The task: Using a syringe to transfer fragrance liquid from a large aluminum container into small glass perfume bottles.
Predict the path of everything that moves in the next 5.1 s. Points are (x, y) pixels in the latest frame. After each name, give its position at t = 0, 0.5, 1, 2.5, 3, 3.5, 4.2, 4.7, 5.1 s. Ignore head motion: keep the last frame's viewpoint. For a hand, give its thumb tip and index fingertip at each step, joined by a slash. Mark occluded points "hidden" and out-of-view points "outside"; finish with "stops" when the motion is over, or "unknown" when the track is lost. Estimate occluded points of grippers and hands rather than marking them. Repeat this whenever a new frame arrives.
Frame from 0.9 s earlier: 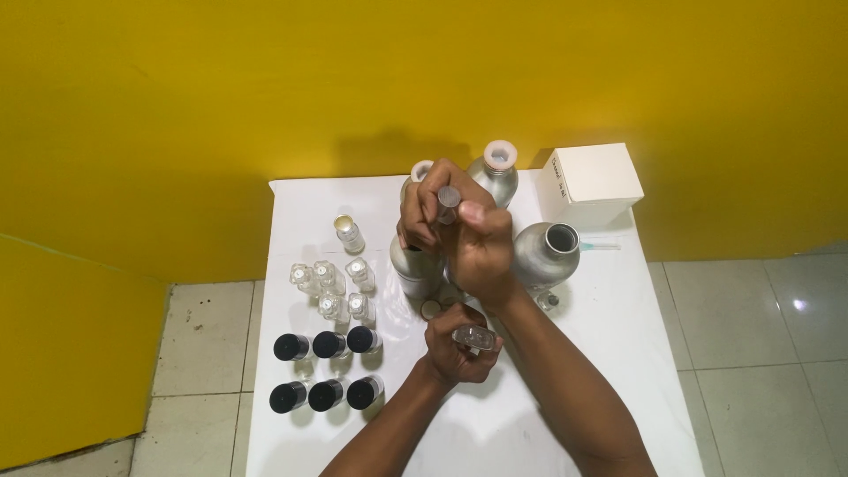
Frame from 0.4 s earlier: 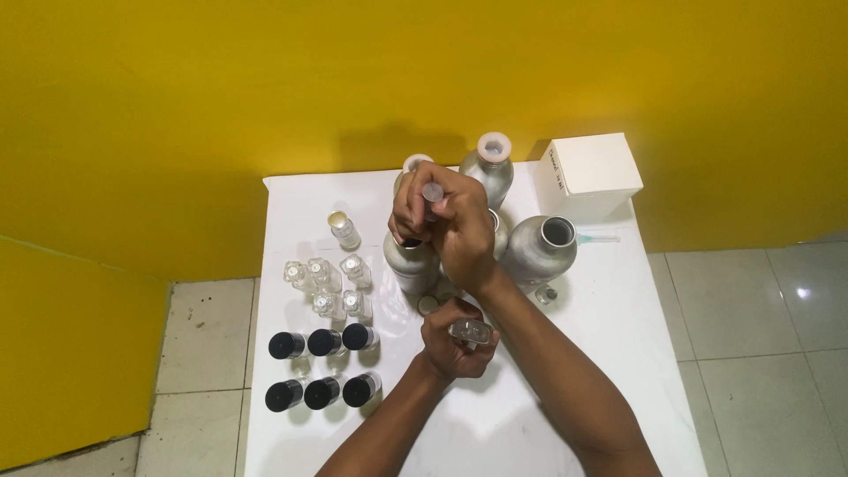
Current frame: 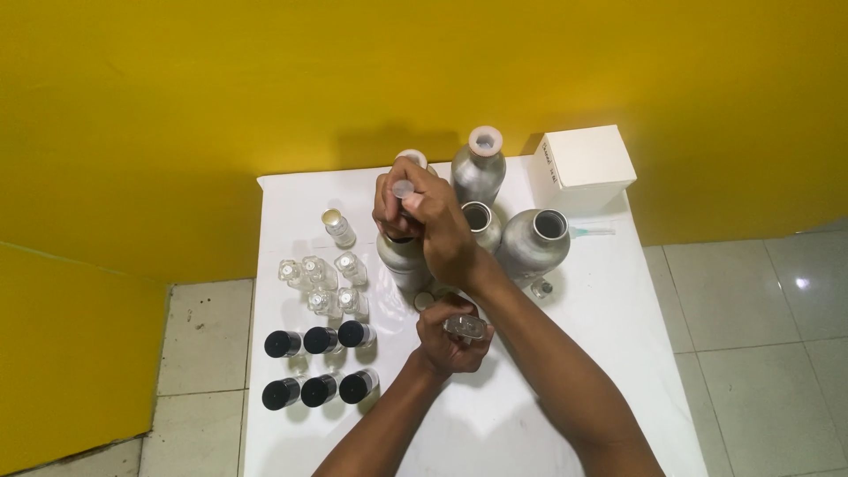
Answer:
clear plastic syringe: (403, 203) (398, 193) (396, 191) (399, 189) (386, 186) (399, 186) (407, 185) (412, 183) (416, 182)
right hand: (408, 199)/(394, 212) (403, 186)/(374, 194) (402, 182)/(366, 196) (404, 175)/(366, 174) (386, 177)/(346, 145) (407, 167)/(355, 158) (416, 166)/(364, 160) (423, 165)/(370, 159) (429, 163)/(375, 150)

